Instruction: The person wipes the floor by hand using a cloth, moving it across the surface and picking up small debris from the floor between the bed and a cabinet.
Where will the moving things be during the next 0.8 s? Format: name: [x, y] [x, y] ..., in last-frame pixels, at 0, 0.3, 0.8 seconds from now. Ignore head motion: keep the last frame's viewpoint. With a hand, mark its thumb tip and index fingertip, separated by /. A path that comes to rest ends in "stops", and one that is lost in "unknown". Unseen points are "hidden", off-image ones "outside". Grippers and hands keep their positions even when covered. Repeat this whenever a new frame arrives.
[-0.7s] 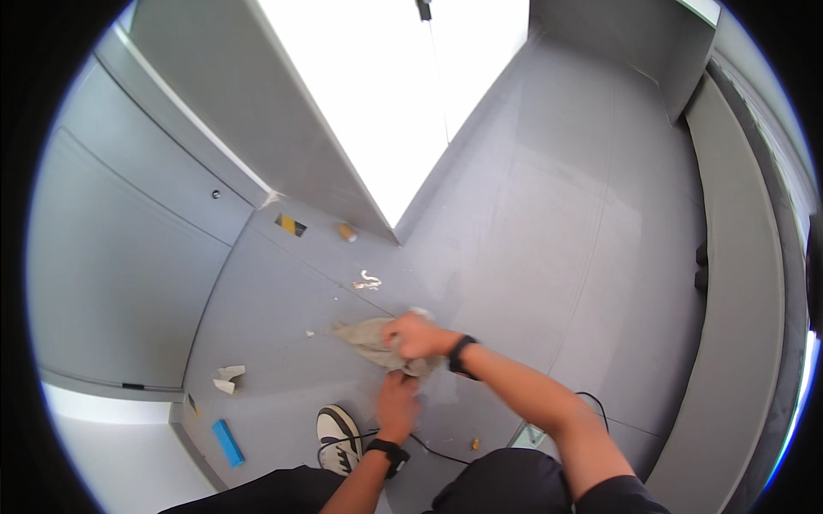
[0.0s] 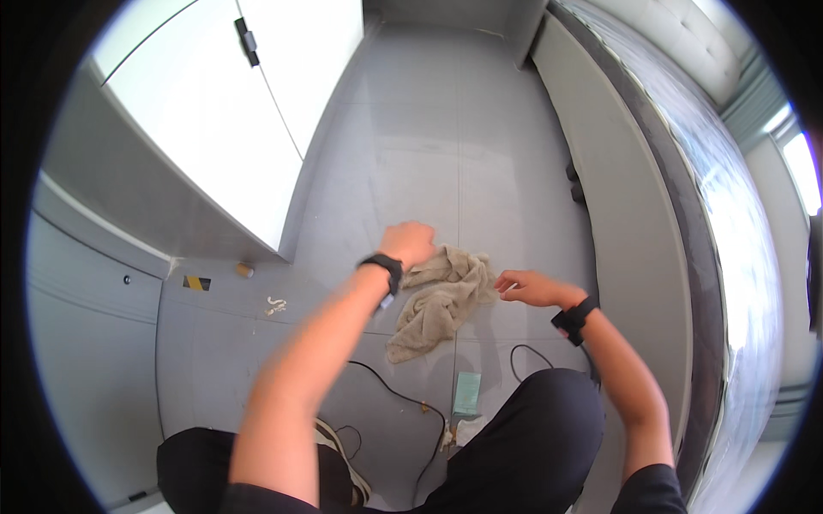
left hand: [429, 243]/[425, 242] [391, 230]/[384, 232] [248, 320]/[241, 327]
right hand: [506, 297]/[501, 286] [585, 302]/[579, 292] outside

